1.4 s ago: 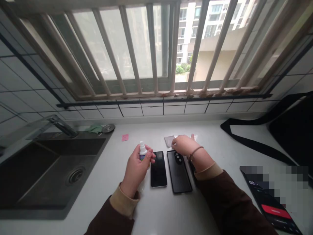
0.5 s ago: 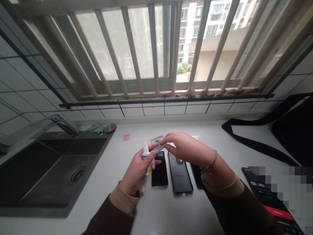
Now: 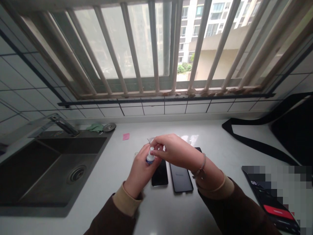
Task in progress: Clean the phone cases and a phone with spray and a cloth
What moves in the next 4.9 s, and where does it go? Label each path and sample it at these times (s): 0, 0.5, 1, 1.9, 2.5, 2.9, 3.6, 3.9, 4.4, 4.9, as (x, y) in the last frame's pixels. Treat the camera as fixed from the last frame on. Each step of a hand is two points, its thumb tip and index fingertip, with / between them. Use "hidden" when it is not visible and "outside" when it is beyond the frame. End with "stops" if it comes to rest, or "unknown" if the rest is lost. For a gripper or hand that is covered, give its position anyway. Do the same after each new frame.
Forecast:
small white spray bottle: (151, 156) (157, 155) (177, 154) (180, 159) (173, 163) (170, 163) (171, 163) (171, 163) (172, 162) (182, 144)
grey cleaning cloth: (151, 141) (156, 146) (161, 151) (157, 155) (151, 151) (159, 153) (159, 154) (158, 154) (158, 154) (156, 157)
left hand: (162, 155)/(161, 150) (163, 157)/(164, 148) (161, 154)/(160, 153) (154, 148)/(159, 149) (152, 149)/(154, 144) (151, 148)/(159, 146) (149, 145)/(161, 145) (147, 144)/(161, 145) (147, 144)/(161, 145) (155, 152)/(159, 150)
right hand: (153, 153)/(152, 152) (155, 152)/(151, 150) (171, 145)/(170, 156) (172, 146)/(173, 150) (169, 152)/(164, 141) (164, 161)/(160, 143) (163, 160)/(160, 145) (164, 159)/(161, 149) (165, 158)/(162, 147) (178, 144)/(178, 140)

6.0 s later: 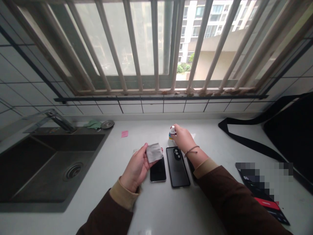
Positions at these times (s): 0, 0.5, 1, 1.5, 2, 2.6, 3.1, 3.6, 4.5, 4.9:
grey cleaning cloth: (154, 153) (155, 153) (157, 154) (165, 153) (168, 153) (166, 158) (166, 159) (162, 148) (153, 165) (160, 166)
clear phone case: hidden hidden hidden hidden (139, 165) (157, 158) (156, 157) (158, 162) (155, 155) (154, 154)
left hand: (148, 145)/(156, 145) (149, 145)/(157, 145) (151, 146)/(158, 143) (151, 146)/(152, 141) (131, 154)/(132, 154) (154, 147)/(157, 149) (152, 144)/(157, 146) (158, 147)/(163, 140) (149, 143)/(149, 138) (146, 141)/(152, 138)
right hand: (173, 135)/(172, 131) (174, 136)/(175, 124) (166, 147)/(163, 153) (171, 146)/(165, 149) (172, 146)/(168, 149) (170, 149)/(165, 152) (170, 149)/(164, 151) (169, 157)/(159, 148) (158, 171)/(151, 170) (163, 161)/(158, 165)

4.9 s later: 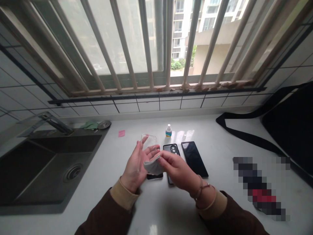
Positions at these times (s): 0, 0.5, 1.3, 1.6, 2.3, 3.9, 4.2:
grey cleaning cloth: (153, 165) (166, 142) (147, 169) (176, 139) (158, 146) (157, 162) (170, 146)
clear phone case: (149, 153) (155, 160) (147, 153) (153, 156) (158, 161) (149, 153) (153, 166)
left hand: (140, 140)/(148, 137) (151, 143)/(160, 142) (141, 140)/(147, 139) (148, 142)/(154, 141) (154, 147)/(160, 143) (143, 141)/(145, 138) (155, 147)/(163, 149)
right hand: (157, 160)/(151, 164) (168, 149)/(163, 139) (153, 170)/(144, 173) (179, 139)/(174, 135) (165, 154)/(154, 145) (160, 158)/(154, 160) (176, 143)/(171, 139)

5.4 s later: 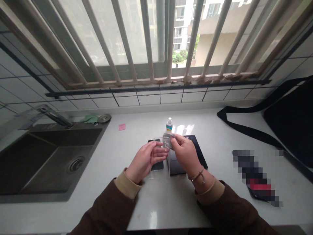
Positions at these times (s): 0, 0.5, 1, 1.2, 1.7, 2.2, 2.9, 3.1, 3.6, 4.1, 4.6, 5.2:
grey cleaning cloth: (168, 140) (162, 141) (156, 150) (157, 154) (158, 151) (154, 153) (162, 147) (170, 137) (156, 144) (164, 141) (160, 137) (157, 137)
clear phone case: (160, 161) (156, 156) (146, 149) (142, 145) (140, 144) (135, 145) (137, 145) (154, 157) (153, 173) (155, 164) (154, 160) (155, 153)
left hand: (158, 141)/(162, 145) (154, 139)/(156, 144) (138, 137)/(140, 137) (132, 136)/(134, 136) (139, 136)/(140, 136) (136, 137)/(135, 131) (126, 133)/(136, 131) (141, 134)/(160, 141) (156, 143)/(170, 161) (160, 147)/(168, 151) (159, 146)/(161, 147) (149, 141)/(155, 135)
right hand: (171, 138)/(165, 136) (167, 143)/(162, 134) (159, 153)/(153, 146) (160, 156)/(153, 150) (161, 147)/(154, 144) (156, 149)/(151, 150) (165, 143)/(160, 143) (174, 137)/(169, 135) (163, 149)/(154, 144) (171, 143)/(162, 139) (167, 146)/(156, 140) (165, 148)/(155, 139)

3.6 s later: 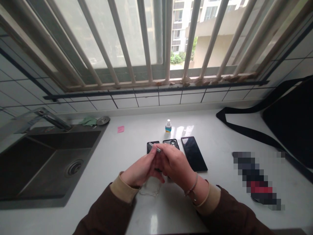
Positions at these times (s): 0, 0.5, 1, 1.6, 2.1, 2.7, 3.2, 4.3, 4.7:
grey cleaning cloth: (155, 146) (163, 143) (158, 139) (156, 139) (154, 143) (152, 154) (163, 148) (147, 176) (169, 142)
clear phone case: (152, 176) (154, 167) (153, 163) (154, 156) (150, 154) (141, 153) (141, 153) (139, 157) (145, 156)
left hand: (155, 146)/(169, 164) (159, 149)/(167, 154) (158, 148)/(160, 150) (148, 144)/(153, 137) (147, 141)/(148, 137) (132, 135)/(135, 134) (126, 135)/(137, 132) (131, 136)/(144, 136) (134, 135)/(151, 134)
right hand: (161, 152)/(153, 147) (170, 146)/(160, 141) (166, 148)/(154, 142) (164, 150)/(153, 141) (160, 149)/(154, 141) (156, 152)/(150, 150) (166, 142)/(163, 144) (155, 177)/(148, 182) (172, 137)/(169, 137)

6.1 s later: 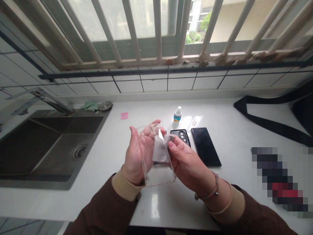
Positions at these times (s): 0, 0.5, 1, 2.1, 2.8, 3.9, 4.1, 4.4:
grey cleaning cloth: (161, 149) (170, 141) (162, 153) (176, 156) (173, 152) (178, 150) (177, 154) (176, 156)
clear phone case: (156, 156) (158, 158) (154, 156) (153, 157) (159, 148) (167, 141) (165, 144) (161, 143)
left hand: (133, 124)/(159, 121) (135, 124)/(161, 123) (135, 124)/(161, 123) (132, 124)/(160, 121) (152, 127)/(154, 127) (156, 137)/(163, 141) (154, 139)/(162, 142) (149, 135)/(158, 139)
right hand: (168, 142)/(161, 136) (173, 145)/(168, 142) (165, 156)/(157, 155) (176, 155)/(168, 157) (163, 151)/(162, 150) (179, 137)/(173, 142) (176, 139)/(171, 144) (173, 138)/(168, 140)

